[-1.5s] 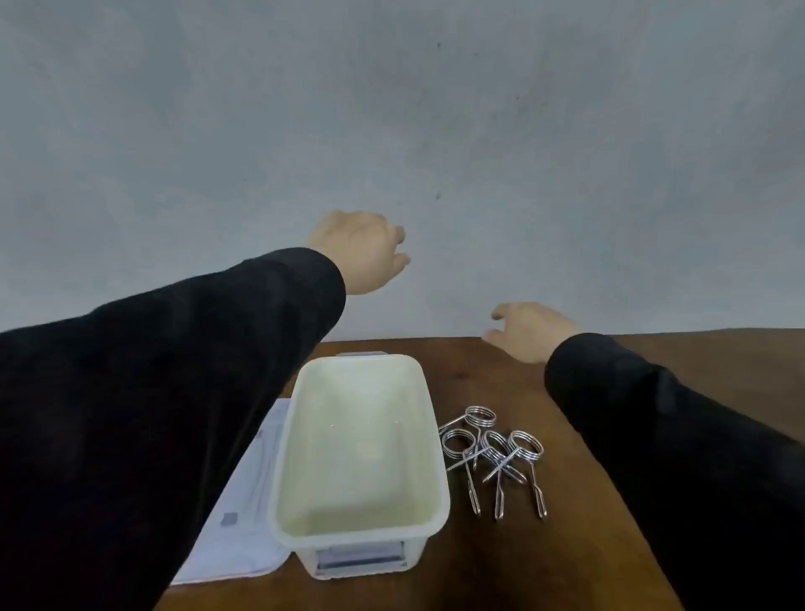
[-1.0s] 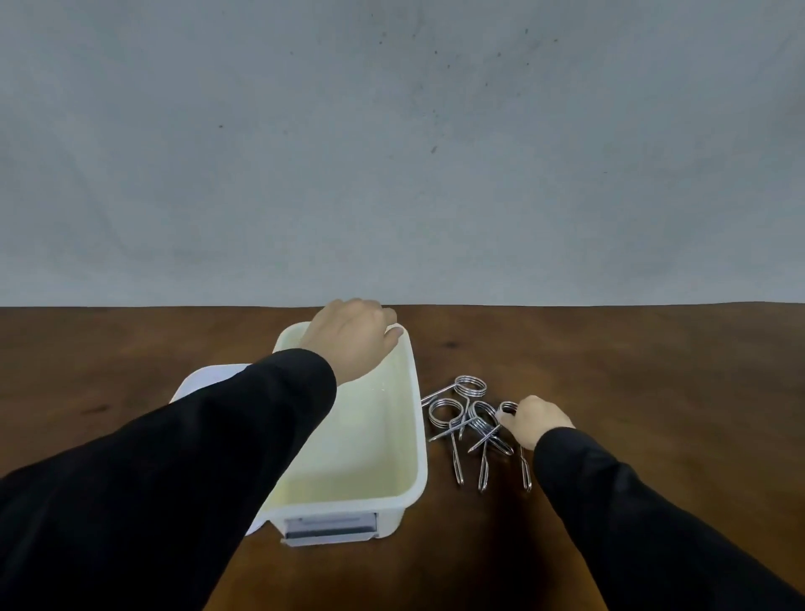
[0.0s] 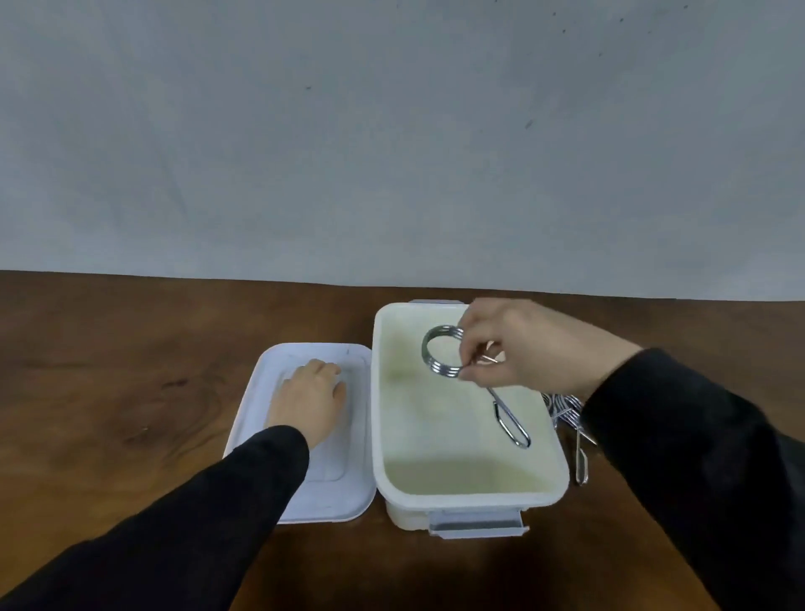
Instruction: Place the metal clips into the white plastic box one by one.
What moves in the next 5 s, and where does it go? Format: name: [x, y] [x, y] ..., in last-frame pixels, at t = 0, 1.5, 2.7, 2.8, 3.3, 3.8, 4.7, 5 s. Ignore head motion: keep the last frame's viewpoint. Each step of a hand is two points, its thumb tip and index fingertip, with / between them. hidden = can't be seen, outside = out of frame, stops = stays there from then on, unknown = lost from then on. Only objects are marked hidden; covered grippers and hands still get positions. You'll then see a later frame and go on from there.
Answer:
metal spring clip: [465, 372] [430, 482] stops
metal spring clip: hidden [547, 377] [560, 253] [542, 253] [422, 448] [417, 484] [430, 476] [430, 476]
left hand: [336, 381]/[335, 372] [356, 394]/[351, 383] stops
right hand: [463, 376]/[470, 372] [552, 376]/[565, 373] [551, 246]/[562, 258] [527, 253]/[540, 264] [422, 465]/[430, 468] [424, 483]/[411, 470] [480, 305]/[488, 325] [549, 381]/[583, 402]

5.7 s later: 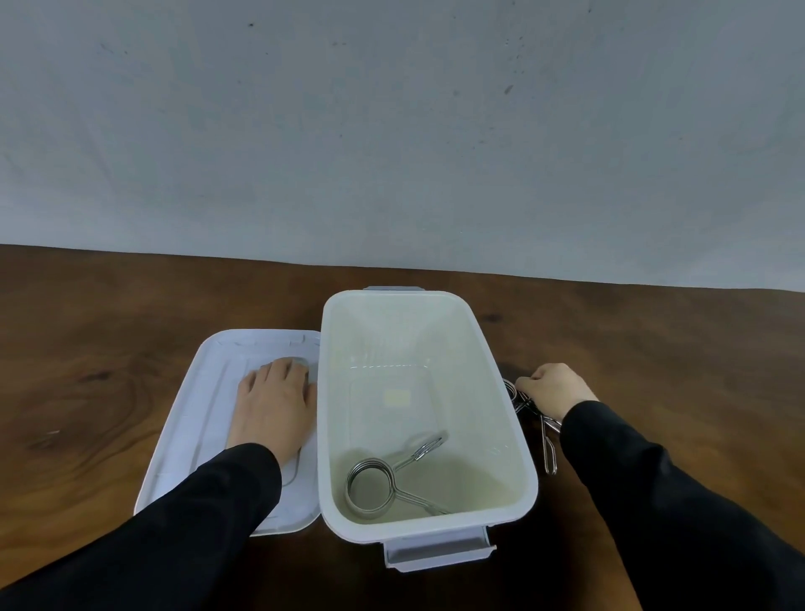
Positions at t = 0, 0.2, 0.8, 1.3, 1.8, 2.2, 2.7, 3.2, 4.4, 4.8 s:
metal spring clip: [543, 416] [544, 411] [428, 283] [377, 393] stops
metal spring clip: [512, 394] [512, 394] [512, 394] [512, 394] [512, 394] [517, 392] [512, 353] [388, 349] [364, 386] [360, 400]
left hand: [315, 386]/[307, 374] [316, 388]/[307, 375] [310, 389]/[306, 379] [305, 385]/[303, 385] [305, 387]/[302, 383] [307, 393]/[303, 382] [310, 388]/[306, 374] [309, 390]/[305, 384] [300, 385]/[299, 383] [312, 533]/[298, 522]
right hand: [524, 385]/[534, 399] [524, 373]/[532, 382] [417, 290]/[409, 273] [375, 400]/[368, 391] [406, 280]/[413, 294] [497, 393]/[504, 389] [500, 353]/[509, 358] [386, 368]/[393, 363] [361, 371]/[371, 359] [350, 388]/[367, 388]

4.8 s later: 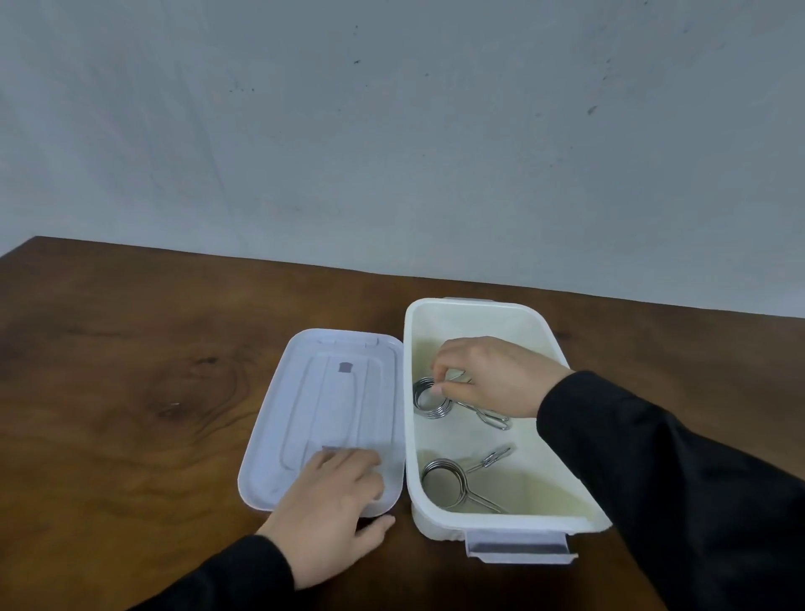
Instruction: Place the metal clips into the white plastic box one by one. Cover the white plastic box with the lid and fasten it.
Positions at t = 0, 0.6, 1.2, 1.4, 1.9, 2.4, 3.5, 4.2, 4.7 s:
white plastic lid with gray handle: [330, 418] [302, 400] [397, 175] [471, 258] [504, 395] [499, 405] [513, 409] [513, 414] [520, 411]
left hand: [389, 521]/[374, 509] [333, 452]/[327, 454] [285, 69]/outside [359, 160]/[347, 123] [423, 321]/[425, 325] [425, 337]/[410, 305] [519, 565]/[562, 469] [528, 528]/[553, 461] [534, 485]/[552, 436]
right hand: [431, 387]/[444, 389] [421, 387]/[403, 348] [485, 218]/[477, 199] [566, 198]/[552, 188] [547, 334]/[557, 358] [543, 345]/[541, 324] [469, 303]/[475, 304] [472, 306]/[473, 304] [483, 298]/[481, 285]

